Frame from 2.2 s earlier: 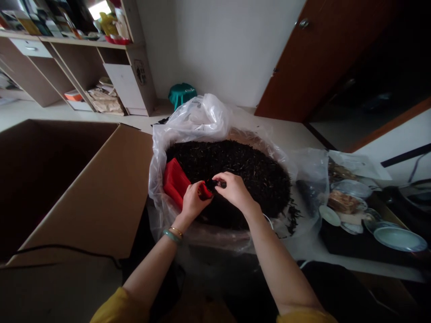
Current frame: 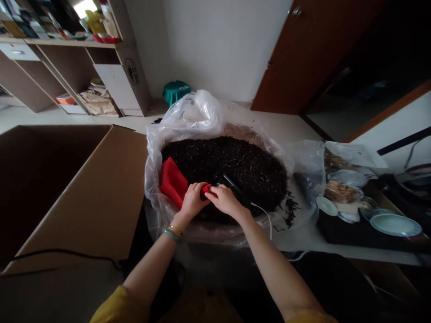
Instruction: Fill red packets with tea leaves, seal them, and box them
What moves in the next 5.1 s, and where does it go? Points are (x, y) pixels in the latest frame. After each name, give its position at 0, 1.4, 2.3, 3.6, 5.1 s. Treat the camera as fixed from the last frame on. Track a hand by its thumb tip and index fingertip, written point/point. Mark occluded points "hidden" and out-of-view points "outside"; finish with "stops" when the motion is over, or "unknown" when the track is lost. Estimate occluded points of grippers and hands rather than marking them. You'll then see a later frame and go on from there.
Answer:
red tea packet with gold label: (205, 191) (209, 193) (211, 198) (211, 201) (206, 205)
left hand: (208, 197)/(207, 184) (213, 196)/(211, 191) (212, 198)/(212, 189) (215, 193)/(214, 192) (220, 199)/(216, 195)
right hand: (206, 194)/(206, 194) (215, 194)/(210, 194) (215, 195)/(212, 195) (216, 192)/(216, 191) (206, 187)/(207, 190)

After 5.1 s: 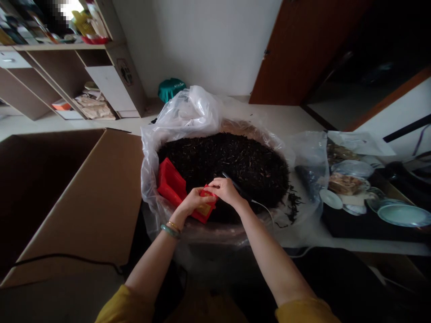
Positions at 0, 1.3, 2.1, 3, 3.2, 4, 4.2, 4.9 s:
red tea packet with gold label: (205, 205) (209, 200) (204, 194) (205, 196) stops
left hand: (218, 199)/(214, 195) (219, 206)/(212, 182) (214, 199)/(199, 174) (214, 200)/(200, 173) (214, 199)/(199, 173) (215, 197)/(207, 177) (209, 187)/(210, 191) (205, 185)/(206, 190)
right hand: (203, 187)/(205, 190) (217, 192)/(214, 191) (211, 174)/(205, 172) (208, 199)/(206, 195) (210, 197)/(207, 192) (213, 193)/(207, 196) (213, 190)/(208, 187) (210, 186)/(212, 185)

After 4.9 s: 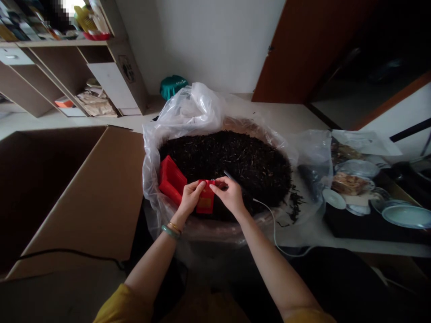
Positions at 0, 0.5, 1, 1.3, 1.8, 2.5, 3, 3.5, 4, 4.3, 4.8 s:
red tea packet with gold label: (205, 197) (211, 202) (208, 206) (209, 207) (207, 201) stops
black corded heat sealer: (240, 188) (240, 188) (240, 188) (240, 188) (232, 186) (229, 178) (225, 182) (215, 186) stops
left hand: (207, 183)/(208, 188) (211, 188)/(212, 187) (212, 189)/(211, 188) (213, 187)/(214, 181) (217, 192)/(216, 191) (216, 191)/(216, 191) (217, 192)/(216, 191) (217, 196)/(215, 194) stops
right hand: (211, 185)/(214, 183) (212, 186)/(214, 185) (212, 189)/(213, 189) (213, 189)/(213, 188) (220, 181)/(219, 177) (234, 176)/(231, 171) (225, 187)/(223, 177) (216, 190)/(212, 187) (216, 190)/(213, 184) (215, 189)/(212, 186) (217, 190)/(214, 183)

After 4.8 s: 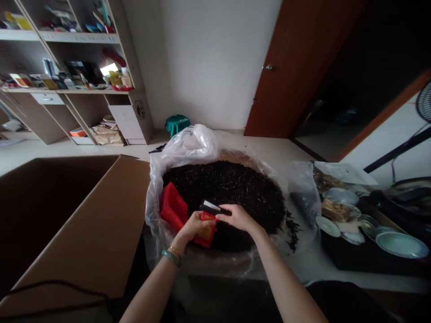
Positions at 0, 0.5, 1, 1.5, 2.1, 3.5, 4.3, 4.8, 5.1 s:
red tea packet with gold label: (206, 231) (206, 225) (207, 229) (236, 194) outside hidden hidden hidden hidden
red tea packet with gold label: hidden hidden hidden hidden hidden (181, 220) (204, 225) (203, 229) (212, 218)
black corded heat sealer: (217, 210) (230, 212) (232, 218) stops
left hand: (218, 223)/(216, 220) (211, 211)/(208, 213) (204, 204)/(206, 215) (216, 217)/(217, 214) (194, 205)/(194, 199) (172, 213)/(175, 208) (207, 216)/(211, 217) (212, 220)/(213, 220) (208, 218)/(209, 218)
right hand: (217, 215)/(215, 208) (226, 208)/(226, 203) (210, 208)/(213, 213) (242, 204)/(245, 203) (211, 201)/(209, 199) (191, 232)/(188, 230) (208, 220)/(203, 204) (206, 220)/(204, 220) (217, 214)/(217, 215)

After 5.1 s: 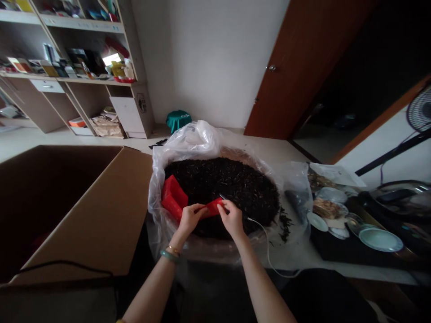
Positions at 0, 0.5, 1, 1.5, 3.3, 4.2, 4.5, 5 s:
red tea packet with gold label: (211, 209) (211, 210) (209, 214) (206, 213) (197, 199) (199, 199) stops
left hand: (208, 209)/(208, 209) (208, 215)/(211, 201) (207, 219)/(211, 205) (206, 218)/(209, 204) (200, 199)/(195, 191) (204, 204)/(197, 193) (204, 205)/(199, 193) (205, 205)/(197, 189)
right hand: (217, 205)/(216, 207) (210, 210)/(205, 207) (213, 206)/(204, 209) (216, 203)/(203, 210) (200, 204)/(198, 201) (207, 198)/(201, 180) (207, 197)/(199, 199) unknown

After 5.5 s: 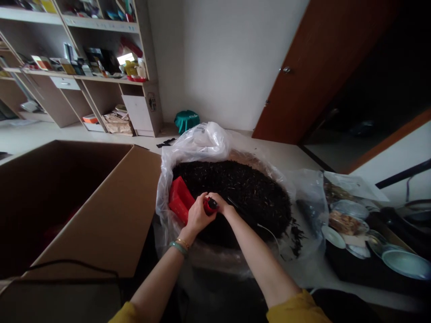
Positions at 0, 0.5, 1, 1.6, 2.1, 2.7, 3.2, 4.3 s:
red tea packet with gold label: (209, 205) (209, 205) (208, 206) (209, 207) (214, 204) (214, 203) (209, 205) (209, 219)
left hand: (213, 212)/(208, 193) (213, 210)/(203, 190) (212, 212)/(204, 190) (212, 214)/(206, 191) (210, 212)/(208, 200) (216, 212)/(210, 199) (216, 211)/(209, 201) (215, 209)/(207, 207)
right hand: (205, 201)/(206, 203) (213, 201)/(207, 194) (208, 213)/(207, 214) (212, 209)/(212, 213) (221, 197)/(221, 206) (219, 196)/(219, 201) (219, 203)/(215, 204) (216, 209)/(215, 205)

